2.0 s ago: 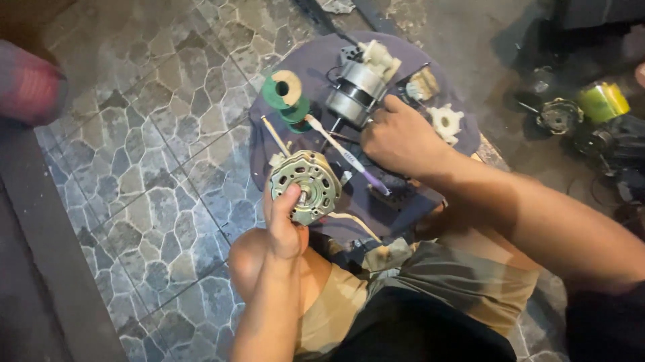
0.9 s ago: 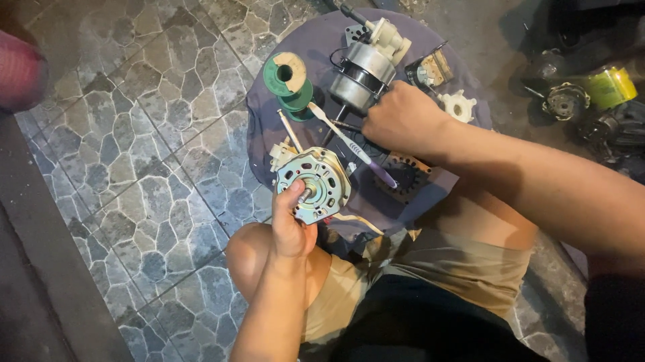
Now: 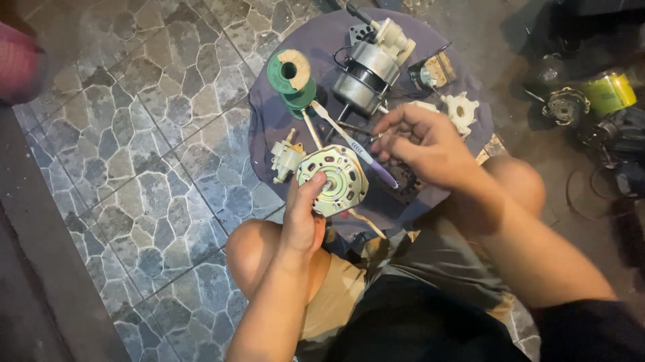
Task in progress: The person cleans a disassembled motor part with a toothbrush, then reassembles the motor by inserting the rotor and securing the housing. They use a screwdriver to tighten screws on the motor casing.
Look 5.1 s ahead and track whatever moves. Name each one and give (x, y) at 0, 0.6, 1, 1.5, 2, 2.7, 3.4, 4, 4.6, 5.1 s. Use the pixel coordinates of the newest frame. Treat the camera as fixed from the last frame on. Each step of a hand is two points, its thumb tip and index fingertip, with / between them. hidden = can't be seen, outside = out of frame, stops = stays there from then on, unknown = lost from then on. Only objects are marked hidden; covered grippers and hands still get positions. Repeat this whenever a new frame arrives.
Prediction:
round perforated metal motor housing with wires: (331, 181) (334, 172) (335, 169) (337, 167) (332, 168) (330, 168) (336, 168) (341, 164) (353, 164) (350, 159)
small metal screw: (376, 138) (368, 143) (356, 143) (354, 139) (354, 157) (347, 162) (352, 160) (360, 158) (367, 154) (371, 151)
left hand: (316, 179)/(318, 157) (324, 165)/(326, 143) (332, 157)/(317, 134) (326, 163)/(326, 134) (348, 167)/(342, 159) (347, 167)/(345, 156) (347, 167)/(345, 159) (353, 170)/(351, 159) (363, 158)/(363, 153) (362, 157)/(360, 150)
right hand: (386, 144)/(378, 131) (369, 155)/(368, 139) (359, 146)/(354, 132) (359, 141)/(352, 129) (362, 158)/(357, 146) (362, 165)/(363, 158) (355, 162)/(362, 154) (373, 163)/(372, 153) (371, 161)/(376, 151) (375, 158)/(380, 141)

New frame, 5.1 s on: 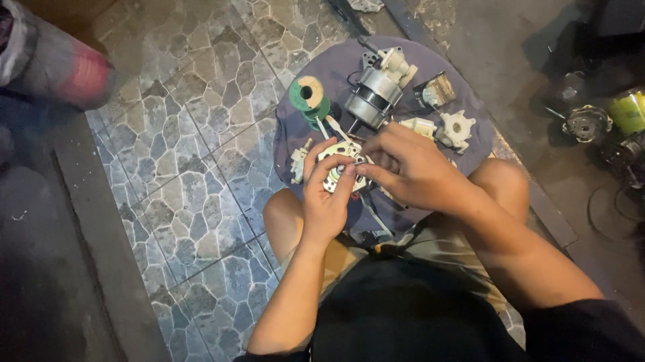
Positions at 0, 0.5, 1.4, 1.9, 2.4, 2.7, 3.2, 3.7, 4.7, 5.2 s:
right hand: (362, 169)/(367, 155) (361, 171)/(363, 164) (357, 167)/(359, 161) (357, 165)/(357, 158) (358, 170)/(360, 160) (357, 165)/(353, 157) (356, 166)/(363, 161) (358, 163)/(354, 157) (354, 171)/(343, 162) (354, 166)/(346, 160)

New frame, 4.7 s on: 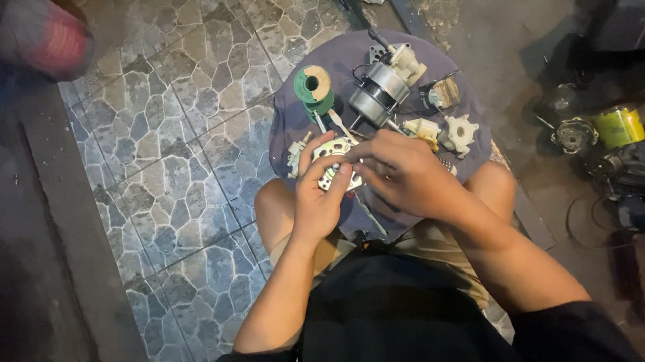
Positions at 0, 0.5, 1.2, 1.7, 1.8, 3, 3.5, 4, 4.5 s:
right hand: (360, 167)/(349, 157) (361, 162)/(352, 156) (359, 152)/(361, 144) (354, 159)/(360, 149) (355, 159)/(362, 148) (358, 163)/(359, 149) (359, 158)/(356, 149) (359, 165)/(364, 159) (356, 161)/(350, 156)

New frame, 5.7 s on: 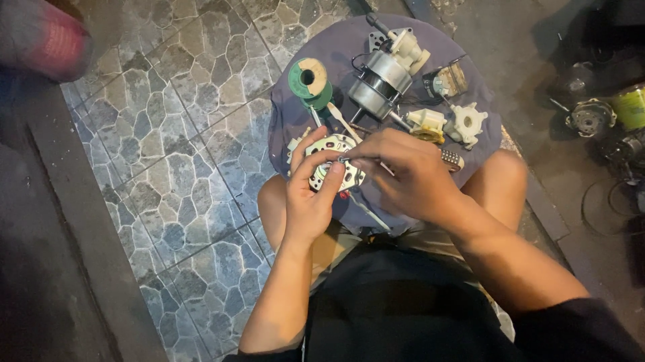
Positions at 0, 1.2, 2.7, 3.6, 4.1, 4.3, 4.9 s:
small metal screw: (345, 159) hidden (358, 156) (350, 161) (349, 161) (351, 163) (353, 158)
right hand: (356, 159)/(349, 156) (341, 152)/(370, 160) (361, 161)/(361, 155) (356, 161)/(355, 152) (359, 163)/(353, 158) (362, 164)/(355, 163) (366, 158)/(361, 150)

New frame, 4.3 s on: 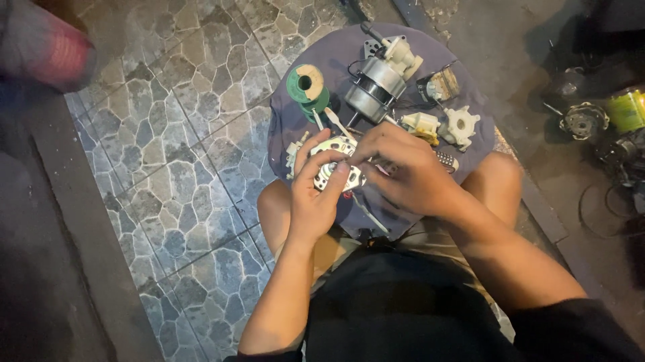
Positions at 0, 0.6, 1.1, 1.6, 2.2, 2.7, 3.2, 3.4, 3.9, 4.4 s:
small metal screw: (349, 162) (351, 157) (356, 151) (361, 145) (361, 151) hidden hidden hidden hidden hidden
right hand: (360, 163)/(353, 162) (364, 157)/(359, 149) (362, 160)/(358, 161) (370, 150)/(364, 144) (369, 160)/(359, 148) (360, 160)/(355, 153) (403, 147)/(399, 142) (397, 153)/(404, 155) (375, 178)/(376, 181) (384, 164)/(386, 159)

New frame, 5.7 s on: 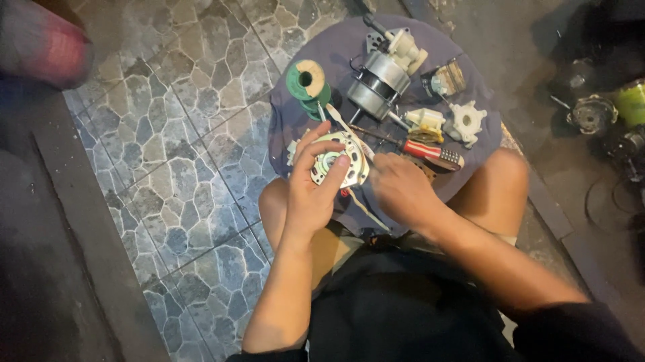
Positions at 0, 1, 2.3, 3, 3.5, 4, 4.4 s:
round perforated metal motor housing with wires: (338, 161) (339, 162) (342, 160) (336, 170) (336, 173) (331, 169) (328, 173)
small metal screw: hidden hidden (379, 132) (366, 146) (345, 144) (345, 146) hidden
left hand: (347, 158)/(343, 150) (348, 160)/(346, 157) (350, 160)/(349, 158) (340, 176)/(337, 175) (342, 174)/(341, 174) (334, 171)/(333, 171) (339, 175)/(337, 170)
right hand: (376, 177)/(374, 177) (357, 157)/(354, 151) (376, 140)/(388, 129) (370, 143)/(367, 140) (359, 142)/(351, 145) (356, 149)/(350, 151) (360, 162)/(348, 152)

